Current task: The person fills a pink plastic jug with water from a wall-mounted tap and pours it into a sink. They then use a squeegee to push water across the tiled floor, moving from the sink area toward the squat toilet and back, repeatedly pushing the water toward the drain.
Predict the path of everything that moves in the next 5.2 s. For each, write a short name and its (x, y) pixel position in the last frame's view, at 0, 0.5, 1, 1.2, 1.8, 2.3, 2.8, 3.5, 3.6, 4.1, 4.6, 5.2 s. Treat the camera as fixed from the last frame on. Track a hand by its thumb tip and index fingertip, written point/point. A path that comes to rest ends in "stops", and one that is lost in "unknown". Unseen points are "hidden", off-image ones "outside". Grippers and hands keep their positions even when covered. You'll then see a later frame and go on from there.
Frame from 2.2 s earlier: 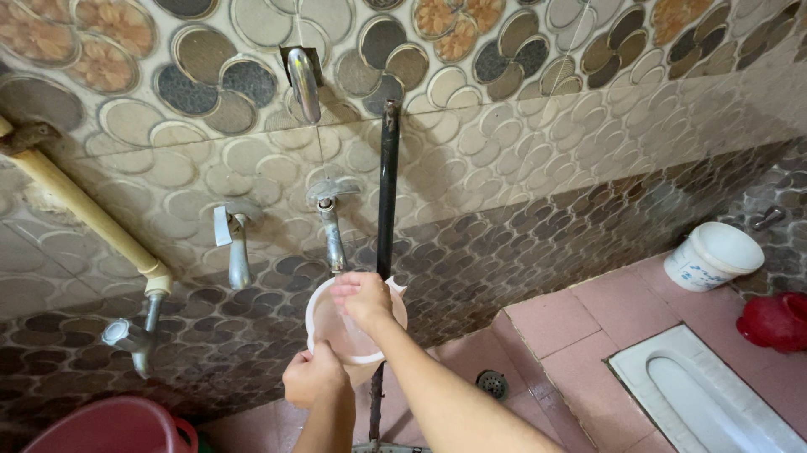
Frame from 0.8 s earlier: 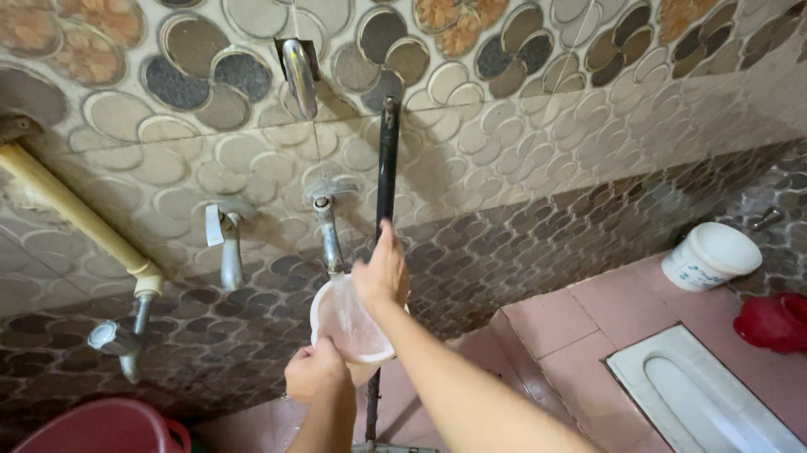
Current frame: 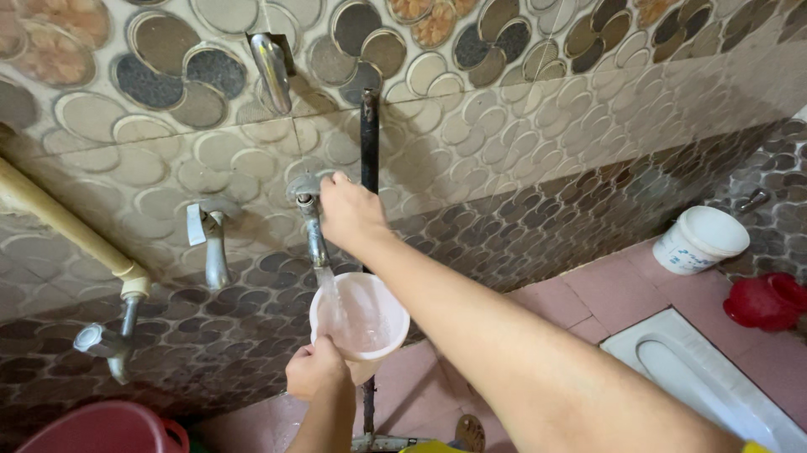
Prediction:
pale pink plastic jug: (359, 325) (369, 349) (319, 373) (316, 392) (329, 425) outside outside hidden hidden hidden hidden hidden
black long-handled floor squeegee: (369, 267) (369, 267) (369, 267) (369, 267) (346, 299) outside hidden hidden hidden hidden hidden hidden
chrome tap lever handle: (305, 193) (305, 210) (305, 210) (305, 210) (305, 210) (305, 210) hidden hidden hidden hidden hidden hidden
left hand: (325, 340)/(328, 351) (315, 330)/(311, 334) (334, 402)/(315, 443) (328, 413)/(336, 436) (327, 438)/outside outside outside unknown
right hand: (321, 224)/(322, 190) (373, 311)/(357, 283) (360, 342)/(361, 344) (352, 340)/(356, 340) (295, 258)/(290, 251) outside unknown

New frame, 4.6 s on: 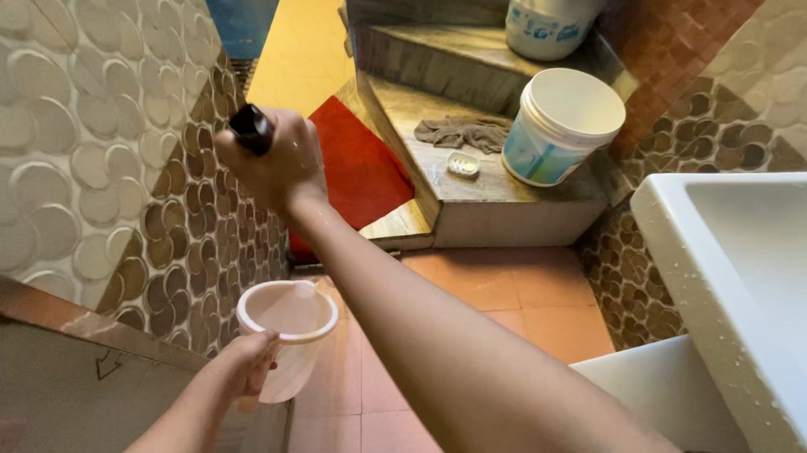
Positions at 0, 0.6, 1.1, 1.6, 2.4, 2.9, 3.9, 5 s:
pale pink plastic jug: (286, 337) (315, 435) outside outside (385, 368) (402, 326) (376, 346) (442, 255)
black long-handled floor squeegee: (288, 208) (371, 291) outside outside (508, 248) (411, 188) (542, 333) (550, 193)
left hand: (272, 333)/(271, 350) (296, 424)/(300, 433) outside outside (383, 332)/(368, 345) (405, 301)/(392, 314) (379, 301)/(374, 314) (470, 230)/(462, 241)
right hand: (224, 135)/(250, 150) (335, 227)/(354, 241) outside outside (581, 90)/(579, 113) (383, 147)/(401, 164) (589, 177)/(606, 197) (648, 41)/(641, 70)

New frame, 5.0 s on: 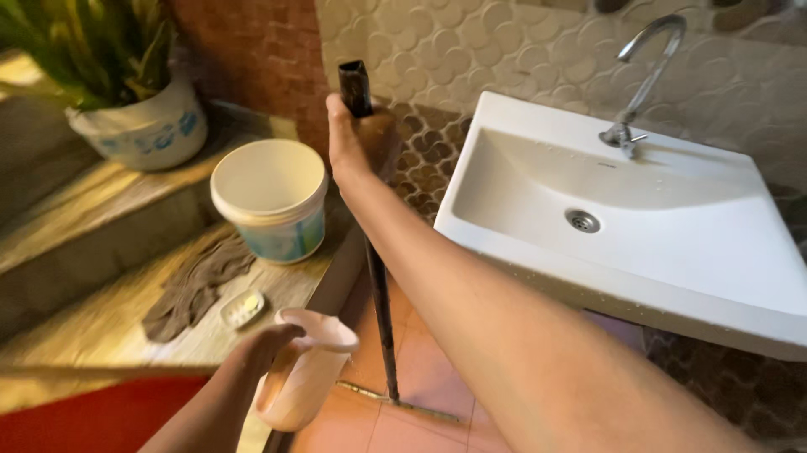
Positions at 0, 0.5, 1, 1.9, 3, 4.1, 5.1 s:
pale pink plastic jug: (305, 369) (320, 285) (324, 278) (336, 373) outside (431, 399) (522, 425)
black long-handled floor squeegee: (377, 271) (360, 175) (330, 152) (388, 296) outside (599, 388) (747, 439)
left hand: (303, 322)/(303, 334) (330, 232)/(327, 243) (315, 259)/(313, 272) (327, 334)/(327, 349) outside (438, 391)/(434, 396) (574, 392)/(547, 385)
right hand: (335, 97)/(346, 120) (364, 48)/(372, 63) (315, 99)/(322, 118) (375, 183)/(390, 199) (198, 413)/(234, 415) (519, 265)/(543, 272) outside

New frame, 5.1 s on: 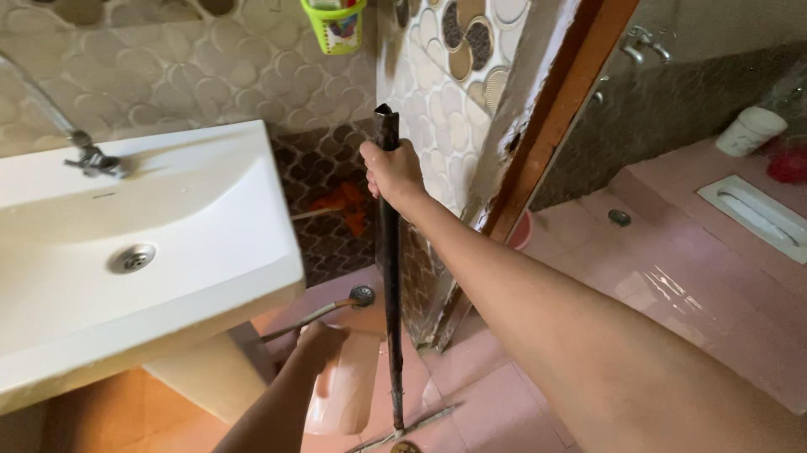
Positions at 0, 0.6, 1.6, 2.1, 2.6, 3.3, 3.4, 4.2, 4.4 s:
pale pink plastic jug: (343, 381) (316, 222) (373, 269) (505, 237) (446, 195) (448, 219) stops
black long-handled floor squeegee: (392, 289) (464, 243) (479, 297) (652, 247) (659, 189) (605, 177) (606, 175) (544, 303) (518, 344)
left hand: (349, 327)/(332, 337) (389, 167)/(377, 187) (448, 216)/(437, 233) (550, 184)/(540, 198) (528, 138)/(512, 156) (644, 64)/(626, 72) (639, 66)/(624, 77) (510, 149)/(506, 158) (556, 216)/(546, 230)
right hand: (364, 146)/(376, 164) (439, 129)/(441, 153) (483, 161)/(494, 180) (691, 111)/(700, 131) (660, 103)/(665, 114) (569, 96)/(556, 104) (568, 99)/(555, 108) (476, 306)/(478, 308) (445, 366)/(445, 360)

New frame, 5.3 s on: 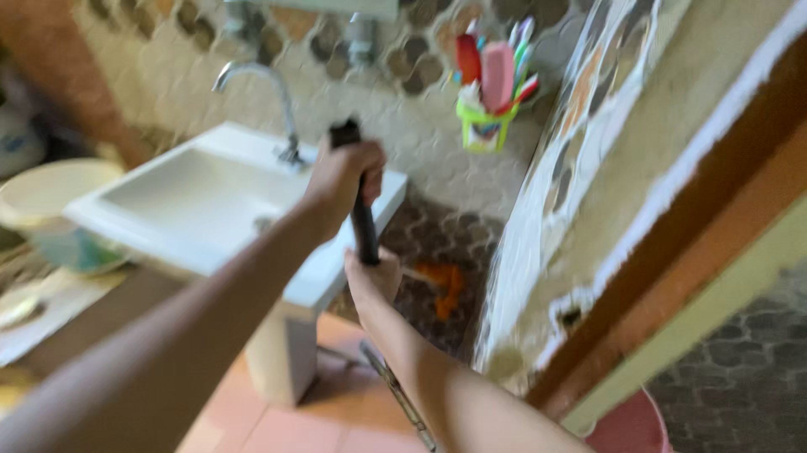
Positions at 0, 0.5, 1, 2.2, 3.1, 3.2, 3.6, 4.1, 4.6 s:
black long-handled floor squeegee: (372, 277) (363, 238) (383, 286) (421, 254) (384, 313) (392, 315) (378, 336) (386, 329) (359, 333)
left hand: (384, 148)/(368, 166) (381, 163)/(361, 186) (385, 243)/(376, 249) (460, 181)/(442, 187) (394, 286)/(382, 287) (408, 291)/(400, 289) (427, 267)/(412, 272) (423, 235)/(407, 241) (379, 216)/(370, 235)
right hand: (348, 245)/(353, 257) (350, 229)/(365, 223) (384, 266)/(392, 266) (417, 233)/(427, 245) (372, 302)/(382, 292) (382, 307)/(393, 294) (375, 309)/(377, 325) (375, 298)/(381, 315) (346, 290)/(352, 310)

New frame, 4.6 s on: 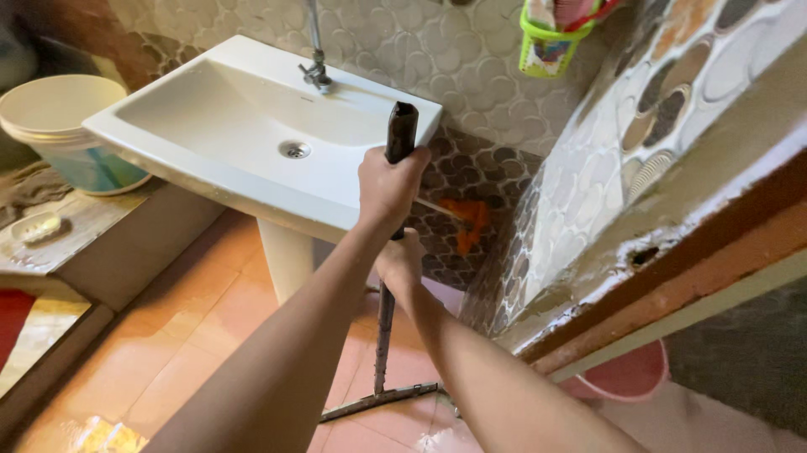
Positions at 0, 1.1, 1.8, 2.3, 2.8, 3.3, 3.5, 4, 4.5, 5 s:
black long-handled floor squeegee: (388, 277) outside (91, 111) (70, 109) (51, 141) (21, 219) (15, 219) (49, 210) (22, 156) outside
left hand: (419, 154)/(409, 175) outside (149, 165)/(143, 166) (146, 121)/(156, 129) (134, 192)/(133, 196) (117, 269)/(108, 274) (110, 265)/(105, 271) (121, 250)/(124, 258) (82, 200)/(74, 194) (23, 256)/(11, 260)
right hand: (370, 229)/(375, 250) outside outside (1, 30)/(5, 43) outside outside outside outside outside outside

